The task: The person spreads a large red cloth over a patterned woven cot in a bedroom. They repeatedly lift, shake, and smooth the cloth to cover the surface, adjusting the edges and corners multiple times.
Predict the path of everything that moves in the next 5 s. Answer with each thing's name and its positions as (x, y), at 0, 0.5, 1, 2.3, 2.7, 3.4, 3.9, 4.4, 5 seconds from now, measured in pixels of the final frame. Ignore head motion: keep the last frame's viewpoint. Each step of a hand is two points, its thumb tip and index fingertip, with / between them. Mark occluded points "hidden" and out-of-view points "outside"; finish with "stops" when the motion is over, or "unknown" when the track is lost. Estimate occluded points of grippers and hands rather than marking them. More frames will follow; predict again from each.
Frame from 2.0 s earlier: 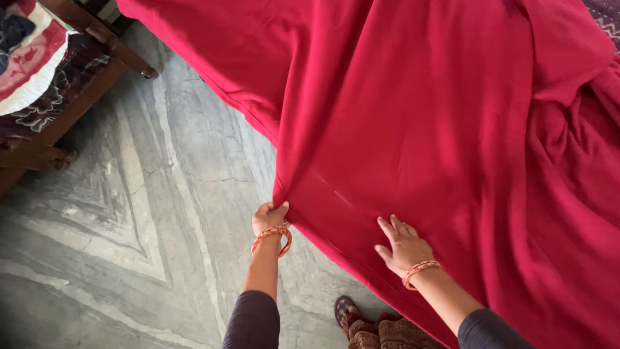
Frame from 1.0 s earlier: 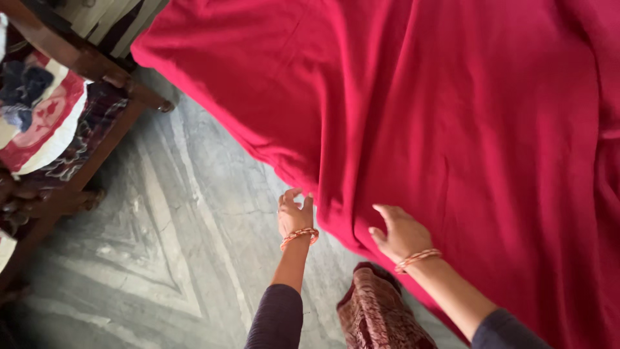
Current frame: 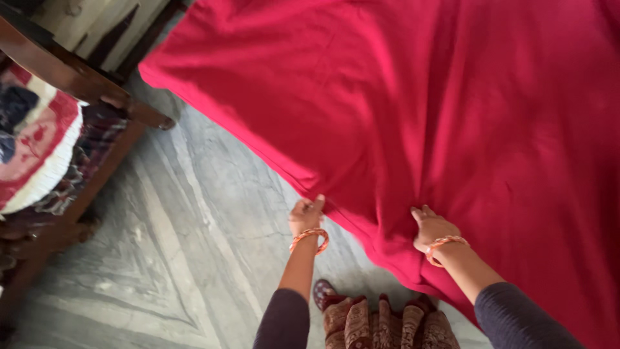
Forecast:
large red cloth: (446, 131) (416, 112) (397, 75) (333, 25) (295, 19) outside (330, 38) outside (330, 17)
left hand: (318, 196)/(312, 204) (277, 203)/(274, 208) (250, 188)/(251, 189) (173, 68)/(175, 86) (138, 59)/(137, 63) outside/(148, 17) (147, 59)/(142, 61) outside outside
right hand: (424, 237)/(416, 208) (355, 201)/(364, 176) (340, 192)/(345, 173) (244, 107)/(270, 92) (175, 54)/(199, 41) (210, 67)/(224, 72) (224, 13)/(239, 23) outside outside

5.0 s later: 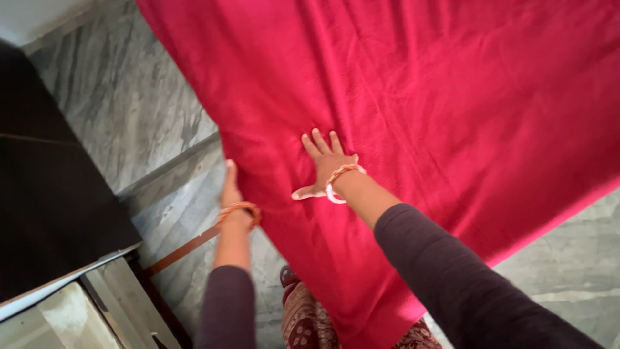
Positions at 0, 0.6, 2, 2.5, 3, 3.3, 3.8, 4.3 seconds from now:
large red cloth: (412, 116) (440, 51) outside outside outside outside outside outside
left hand: (230, 163)/(244, 173) (201, 132)/(216, 135) (186, 4)/(190, 42) outside outside outside outside outside
right hand: (296, 203)/(303, 133) (298, 162)/(318, 119) (388, 94)/outside outside outside outside outside outside

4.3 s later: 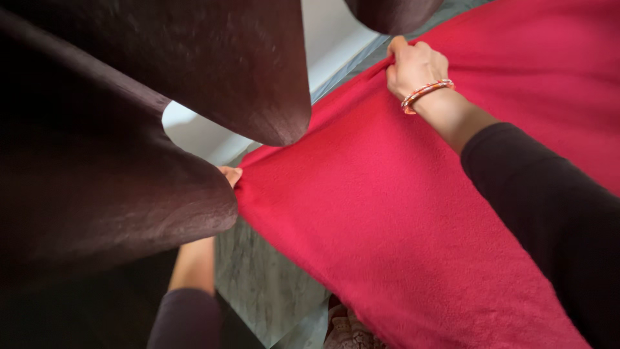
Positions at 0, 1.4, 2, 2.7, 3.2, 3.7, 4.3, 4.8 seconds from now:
large red cloth: (450, 189) outside (545, 246) (512, 223) (516, 192) (508, 166) (509, 194) (495, 219)
left hand: (239, 168)/(237, 171) (416, 206)/(412, 167) (453, 297)/(423, 241) (423, 338)/(410, 260) (480, 348)/(440, 268) (478, 348)/(440, 268) (491, 315)/(467, 293) (545, 342)/(522, 275)
right hand: (394, 68)/(396, 52) (570, 227)/(616, 205) outside outside outside outside/(614, 314) outside outside

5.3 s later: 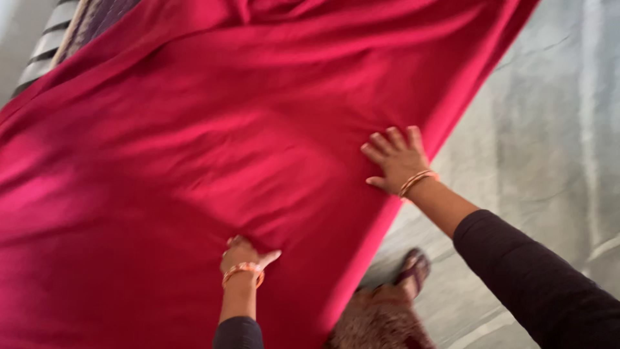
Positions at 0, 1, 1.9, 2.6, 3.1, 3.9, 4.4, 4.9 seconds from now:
large red cloth: (232, 165) (337, 83) outside outside outside outside outside (310, 12)
left hand: (279, 255)/(242, 241) (391, 135)/(362, 130) (529, 6)/outside outside outside outside outside outside
right hand: (369, 183)/(367, 147) (456, 135)/(451, 139) outside outside outside outside outside outside

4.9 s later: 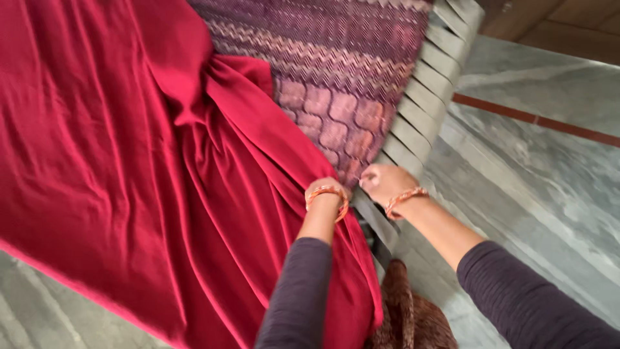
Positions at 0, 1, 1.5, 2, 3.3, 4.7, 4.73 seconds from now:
large red cloth: (155, 170) (214, 112) (234, 111) (202, 105) (242, 100) (263, 141) (262, 141)
left hand: (343, 199)/(335, 204) (418, 174)/(381, 171) (429, 54)/(420, 52) (437, 61)/(440, 57) outside (382, 77)/(327, 113) (383, 78)/(327, 113)
right hand: (363, 183)/(366, 178) (394, 36)/(380, 37) (425, 8)/(414, 40) (345, 2)/(338, 32) outside/(362, 2) (407, 5)/(399, 1) (404, 6)/(396, 2)

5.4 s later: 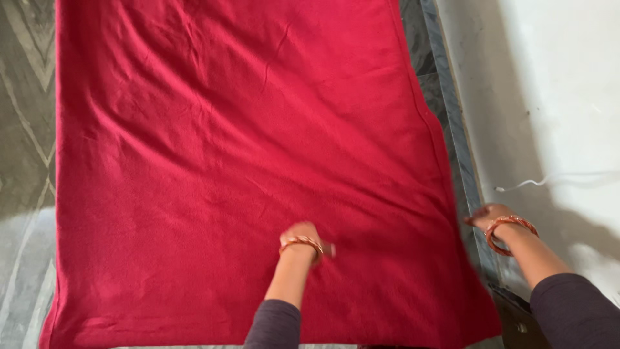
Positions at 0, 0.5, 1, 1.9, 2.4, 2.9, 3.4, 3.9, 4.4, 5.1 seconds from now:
large red cloth: (252, 170) (245, 163) (240, 173) (259, 160) (246, 158) (231, 141) (214, 120) (227, 97) (242, 99) (244, 104)
left hand: (331, 255)/(311, 247) (325, 208)/(275, 170) (297, 210)/(293, 164) (295, 212)/(282, 172) (308, 219)/(285, 170) (308, 222)/(290, 189) (293, 138)/(258, 101) (302, 139)/(261, 95) (311, 127)/(267, 87) (321, 110)/(284, 92)
right hand: (461, 216)/(475, 211) (402, 113)/(423, 120) (372, 111)/(400, 113) (437, 127)/(446, 118) (375, 128)/(383, 99) (368, 142)/(381, 111) (354, 43)/(377, 17) outside (411, 7)/outside (403, 36)/(417, 52)

